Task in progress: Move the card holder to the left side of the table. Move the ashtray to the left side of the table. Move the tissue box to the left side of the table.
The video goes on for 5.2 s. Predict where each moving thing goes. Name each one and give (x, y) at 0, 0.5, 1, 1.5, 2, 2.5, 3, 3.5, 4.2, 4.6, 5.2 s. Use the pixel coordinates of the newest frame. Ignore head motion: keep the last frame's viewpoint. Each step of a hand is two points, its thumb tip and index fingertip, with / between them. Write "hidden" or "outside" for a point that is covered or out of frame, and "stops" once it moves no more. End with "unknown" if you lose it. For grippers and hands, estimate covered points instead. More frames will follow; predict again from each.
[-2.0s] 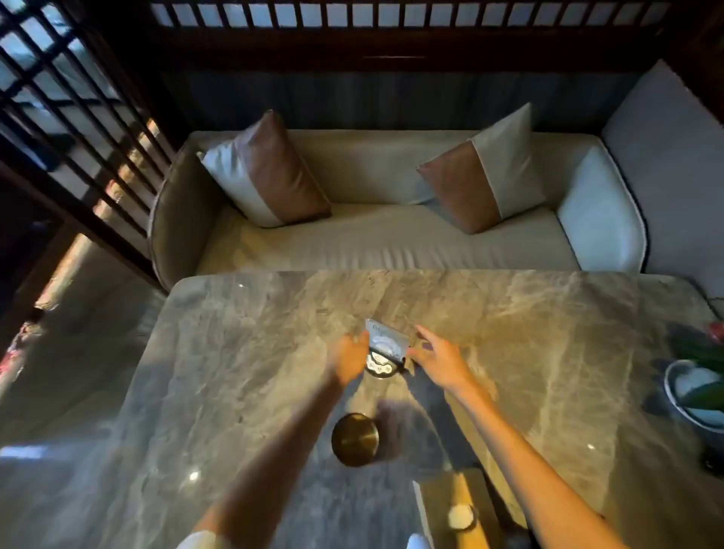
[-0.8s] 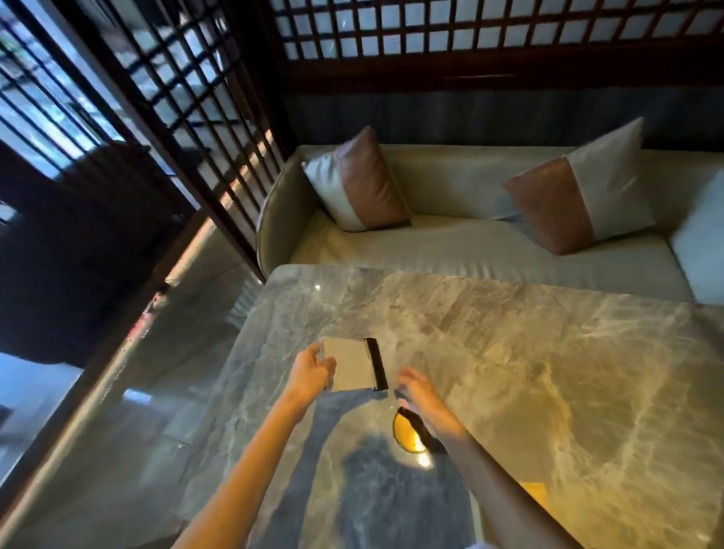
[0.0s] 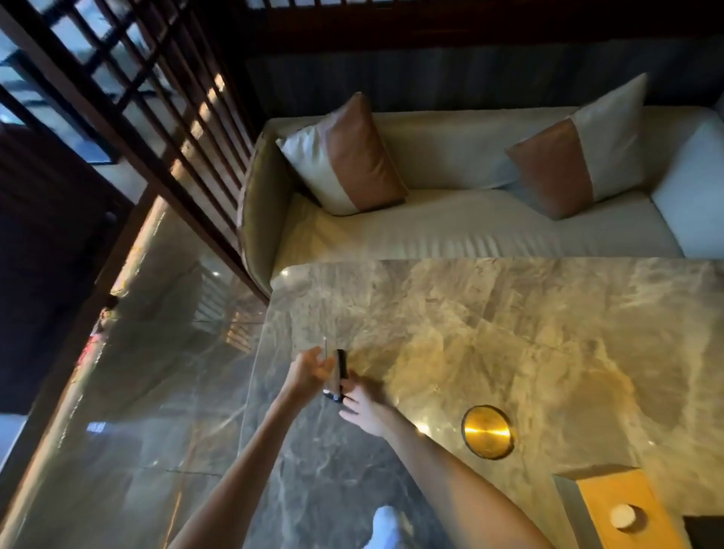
round gold ashtray: (488, 431) (488, 431) (487, 435) (402, 446) (309, 458) stops
tan square tissue box: (619, 512) (619, 512) (619, 512) (619, 512) (619, 512) (619, 512) (619, 512) (575, 505) (334, 535) (334, 526) (319, 520)
left hand: (332, 360)/(328, 370) (426, 392)/(430, 385) (479, 454)/(479, 444) (391, 467)/(396, 465) (288, 481)/(295, 471) (305, 479)/(294, 467) (541, 485)/(525, 484) (576, 545)/(556, 494) outside/(318, 540) outside/(305, 541) (358, 535)/(326, 493)
right hand: (343, 378)/(333, 376) (520, 413)/(509, 401) (508, 451)/(497, 431) (424, 466)/(409, 443) (328, 477)/(315, 458) (361, 474)/(352, 446) (666, 507)/(649, 472) (616, 540)/(592, 505) outside/(352, 507) outside/(342, 512) (426, 504)/(430, 479)

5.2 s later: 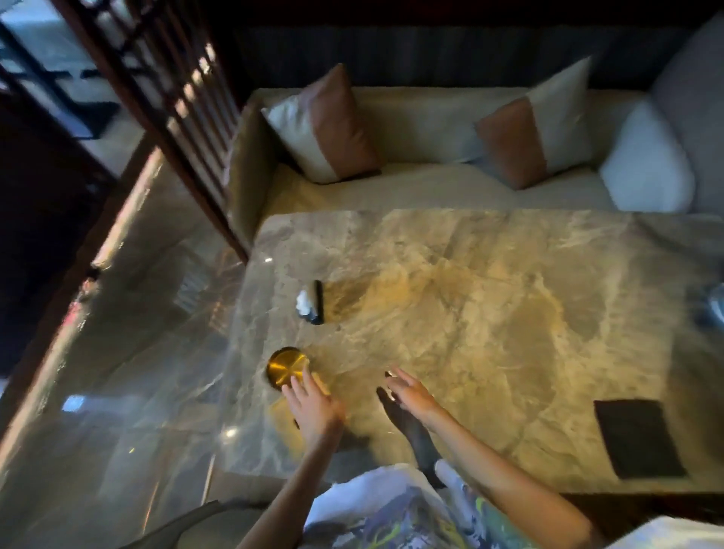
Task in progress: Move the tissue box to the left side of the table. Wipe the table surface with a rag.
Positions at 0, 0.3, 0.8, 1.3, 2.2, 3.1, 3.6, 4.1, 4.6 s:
dark gray rag: (638, 438) (638, 438) (616, 431) (620, 429) (593, 355) (595, 289) (569, 295) (544, 301) (535, 307)
left hand: (328, 403)/(302, 376) (460, 393)/(469, 397) (613, 452)/(615, 458) (644, 455)/(643, 453) (693, 393)/(677, 397) unknown
right hand: (385, 380)/(390, 369) (577, 398)/(574, 391) (646, 447)/(638, 424) (656, 434)/(645, 417) (647, 375)/(638, 390) (587, 278)/(593, 282) unknown

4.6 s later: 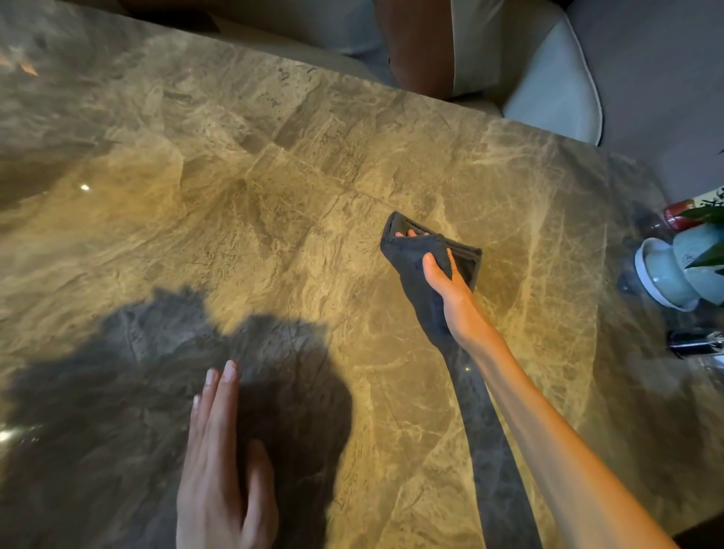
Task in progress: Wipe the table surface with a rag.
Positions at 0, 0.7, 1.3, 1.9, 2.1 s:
dark gray rag: (429, 255) (410, 268) (392, 282) (425, 309) (457, 250)
right hand: (420, 255)/(409, 240) (396, 274)/(387, 247) (365, 295)/(357, 259) (395, 322)/(396, 281) (424, 239)/(433, 214)

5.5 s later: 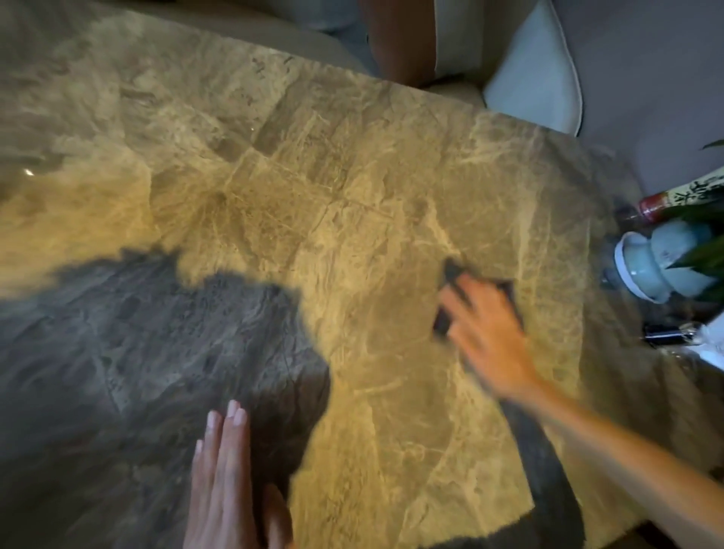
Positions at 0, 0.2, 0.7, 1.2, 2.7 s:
dark gray rag: hidden hidden (442, 228) (456, 220) (490, 244)

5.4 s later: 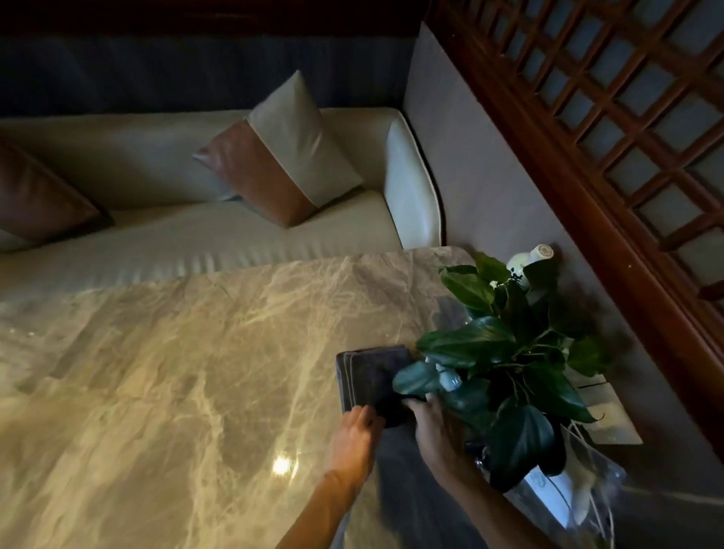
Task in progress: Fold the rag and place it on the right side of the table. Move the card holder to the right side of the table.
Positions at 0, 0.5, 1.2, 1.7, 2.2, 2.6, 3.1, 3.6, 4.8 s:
card holder with black base: outside outside outside outside outside outside outside outside (453, 253)
dark gray rag: (377, 385) (384, 411) hidden hidden hidden hidden (390, 408) stops
left hand: (375, 446)/(383, 442) (377, 546)/(379, 502) outside outside outside outside outside outside (428, 274)/(434, 276)
right hand: (393, 430)/(388, 417) (434, 522)/(421, 474) outside outside outside outside outside outside (473, 231)/(466, 234)

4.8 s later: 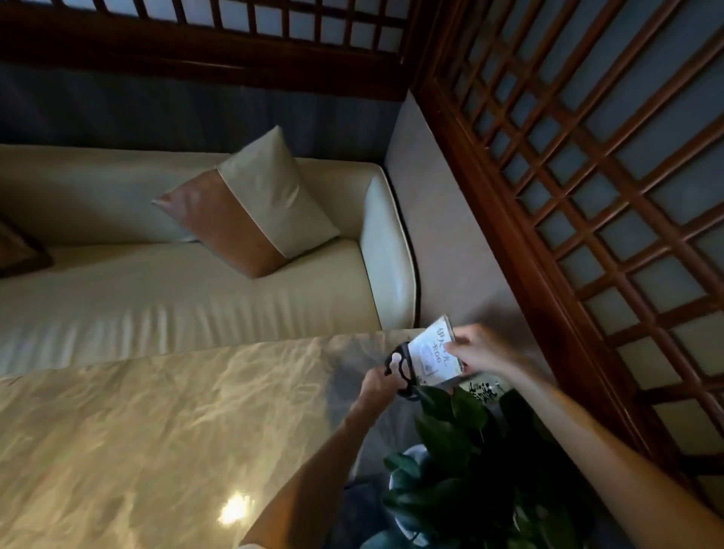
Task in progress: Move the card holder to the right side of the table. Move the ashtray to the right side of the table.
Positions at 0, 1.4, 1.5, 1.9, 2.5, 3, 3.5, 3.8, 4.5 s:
card holder with black base: (427, 358) (426, 379) (426, 379) (426, 379) (426, 379) hidden hidden hidden hidden
left hand: (399, 379)/(405, 379) (312, 390)/(321, 376) (262, 403)/(268, 387) outside outside unknown
right hand: (450, 346)/(441, 344) (435, 328)/(435, 324) (399, 341)/(396, 333) outside outside outside outside outside outside

